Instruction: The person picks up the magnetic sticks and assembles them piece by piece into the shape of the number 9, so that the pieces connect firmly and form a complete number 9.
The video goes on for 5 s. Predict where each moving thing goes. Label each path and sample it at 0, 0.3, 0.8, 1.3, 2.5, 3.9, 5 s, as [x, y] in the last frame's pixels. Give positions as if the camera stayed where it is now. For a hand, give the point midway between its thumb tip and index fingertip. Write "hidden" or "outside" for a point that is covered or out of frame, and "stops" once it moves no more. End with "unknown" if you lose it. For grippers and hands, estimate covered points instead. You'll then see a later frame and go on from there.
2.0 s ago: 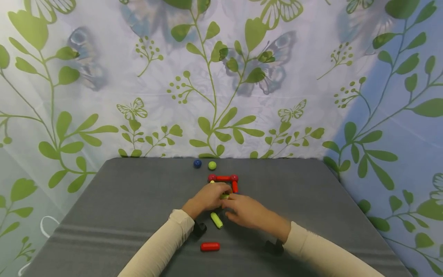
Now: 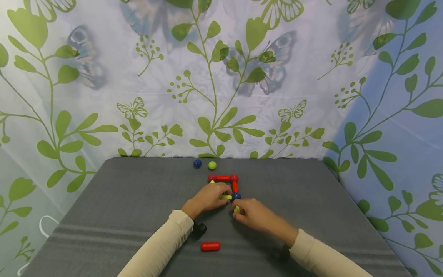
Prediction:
right hand: [235, 215] [236, 212] [236, 212] [236, 212] [236, 212] [233, 187] [215, 169]

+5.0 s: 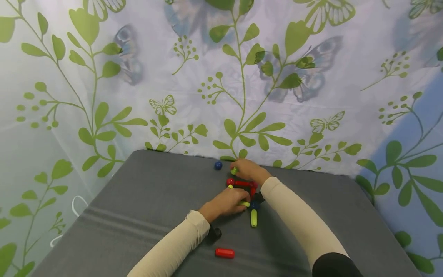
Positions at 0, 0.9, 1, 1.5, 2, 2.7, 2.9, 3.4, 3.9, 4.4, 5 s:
lime green magnetic ball: [234, 171] [280, 185] [283, 190] [287, 217] [265, 238] [256, 230] stops
left hand: [251, 206] [251, 206] [251, 206] [251, 207] [252, 206] [252, 205] [252, 205] [252, 205] [252, 205] [250, 205] [243, 225]
right hand: [236, 173] [281, 186] [285, 192] [288, 221] [267, 245] [257, 235] stops

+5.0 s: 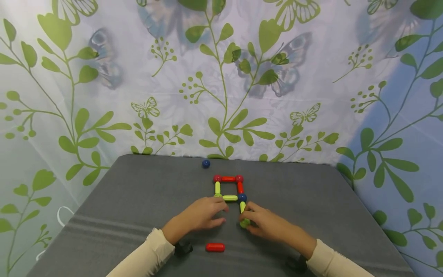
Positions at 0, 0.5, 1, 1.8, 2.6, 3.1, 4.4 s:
red magnetic stick: [215, 247] [217, 248] [218, 234] [225, 224] [229, 223] stops
left hand: [230, 219] [221, 246] [221, 236] [229, 227] [233, 225] stops

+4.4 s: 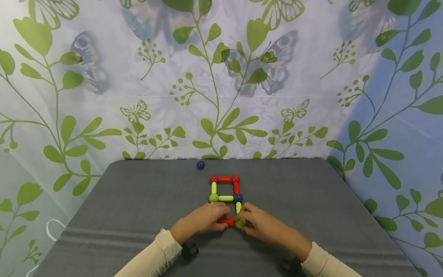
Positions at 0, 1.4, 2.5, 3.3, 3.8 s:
blue magnetic ball: [201, 165] [201, 165] [200, 165] [202, 192] [211, 222]
left hand: [230, 225] [229, 226] [205, 165] [206, 195] [214, 224]

